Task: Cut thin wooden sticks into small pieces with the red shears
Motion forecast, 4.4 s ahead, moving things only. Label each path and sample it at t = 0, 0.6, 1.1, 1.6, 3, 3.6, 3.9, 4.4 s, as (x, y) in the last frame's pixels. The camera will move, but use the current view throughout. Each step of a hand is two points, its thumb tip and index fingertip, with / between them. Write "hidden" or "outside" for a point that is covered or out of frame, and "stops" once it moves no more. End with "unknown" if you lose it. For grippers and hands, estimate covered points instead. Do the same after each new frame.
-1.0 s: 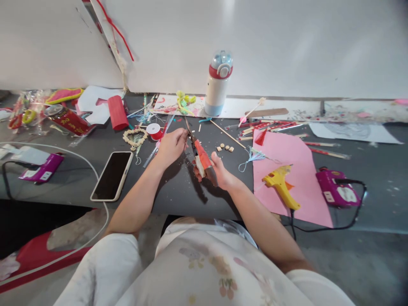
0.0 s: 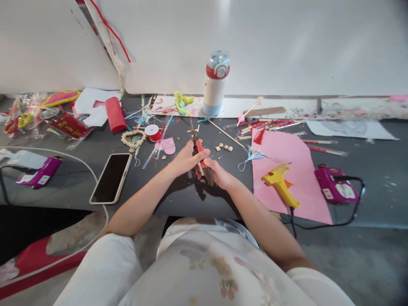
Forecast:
left hand: (210, 149)/(204, 144) (208, 150)/(201, 145) (195, 134)/(198, 141) (185, 134)/(187, 135) (185, 134)/(185, 140) (185, 137)/(187, 140) (186, 135)/(186, 140) (206, 147)/(204, 151)
right hand: (202, 158)/(198, 166) (203, 158)/(198, 168) (203, 155)/(200, 165) (204, 153)/(195, 165) (197, 158)/(193, 164) (210, 154)/(194, 166) (204, 161)/(197, 167) (204, 154)/(198, 161)

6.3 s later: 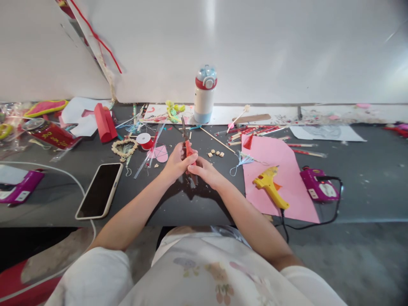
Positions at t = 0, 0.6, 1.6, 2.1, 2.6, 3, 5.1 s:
red-handled shears: (188, 148) (190, 147) (189, 149) (185, 154) stops
short thin wooden stick: (182, 130) (183, 128) (181, 130) (173, 134) (173, 135) (170, 136) (169, 136)
left hand: (197, 154)/(191, 145) (198, 154)/(196, 155) (175, 134)/(175, 132) (170, 136)/(172, 135) (171, 137)/(172, 137) (170, 137)/(172, 140) (168, 133)/(177, 148)
right hand: (185, 166)/(187, 165) (186, 166)/(184, 160) (186, 165)/(189, 166) (191, 159)/(185, 169) unknown

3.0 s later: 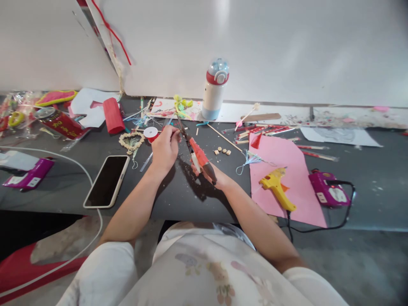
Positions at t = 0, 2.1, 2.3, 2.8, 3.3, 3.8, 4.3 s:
red-handled shears: (193, 149) (194, 151) (195, 152) (207, 140) (207, 140) (204, 142) (194, 156)
short thin wooden stick: (178, 130) (177, 131) (179, 136) (183, 149) (185, 148) (175, 137) (176, 127)
left hand: (179, 131)/(180, 135) (177, 128)/(184, 143) (176, 127)/(183, 143) (177, 136)/(177, 142) (181, 151)/(181, 153) (173, 142)/(172, 144) (172, 133)/(172, 135)
right hand: (195, 162)/(196, 172) (194, 162)/(193, 171) (196, 163)/(193, 170) (204, 147)/(197, 155) (202, 151)/(199, 155) (208, 147)/(209, 154) (201, 160)/(209, 159)

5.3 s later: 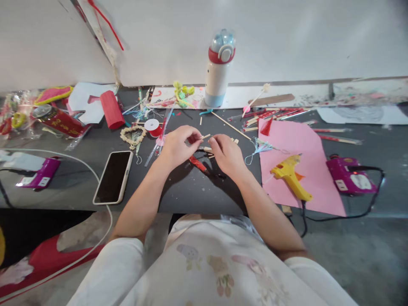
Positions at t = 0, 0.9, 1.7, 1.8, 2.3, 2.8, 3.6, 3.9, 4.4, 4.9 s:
short thin wooden stick: (204, 137) (211, 142) stops
left hand: (201, 141)/(199, 140) (211, 142)/(205, 154) (216, 142)/(208, 154) (215, 141)/(207, 154) (210, 144)/(206, 150) (214, 141)/(207, 153) (209, 141)/(205, 149) (211, 142)/(204, 150) (215, 141)/(208, 153) (212, 139)/(206, 151)
right hand: (210, 139)/(208, 146) (213, 137)/(217, 148) stops

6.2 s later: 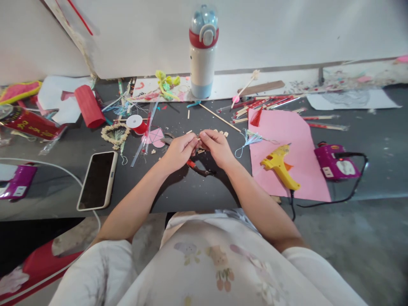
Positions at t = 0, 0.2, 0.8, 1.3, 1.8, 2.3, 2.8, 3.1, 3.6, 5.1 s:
red-handled shears: (192, 158) (192, 158) (192, 158) (192, 158) (182, 154) (182, 152) (189, 136) (193, 116) (188, 124) (181, 133)
short thin wooden stick: (198, 137) (199, 138) (195, 131) (184, 124) (175, 118) (174, 117) (150, 110) (160, 113) (181, 121) (164, 112)
left hand: (201, 137)/(194, 150) (202, 138)/(194, 151) (193, 130)/(189, 143) (184, 124)/(181, 137) (174, 119)/(173, 131) (174, 119)/(173, 130) (147, 120)/(157, 125) (158, 118)/(167, 126) (182, 121)/(182, 134) (164, 115)/(164, 124)
right hand: (199, 131)/(203, 144) (200, 132)/(203, 145) (207, 119)/(200, 142) (199, 126)/(202, 145) (183, 161)/(190, 158) (186, 162)/(190, 158) (194, 144)/(198, 146) (204, 128)/(205, 134) (200, 131)/(196, 137) (195, 145)/(190, 148)

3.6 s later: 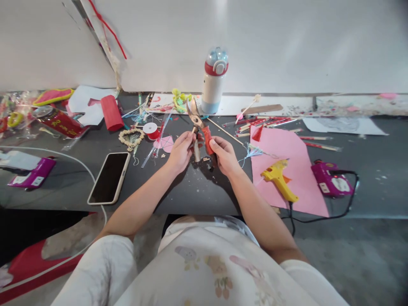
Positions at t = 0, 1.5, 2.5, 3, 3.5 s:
red-handled shears: (201, 132) (195, 139) (194, 142) stops
short thin wooden stick: (193, 130) (180, 121) (181, 124) stops
left hand: (194, 130)/(193, 141) (180, 124)/(178, 132) (181, 126)/(179, 135) (180, 127)/(179, 135) (180, 124)/(178, 131)
right hand: (209, 139)/(205, 145) (204, 150)/(198, 154) (203, 153)/(200, 158) stops

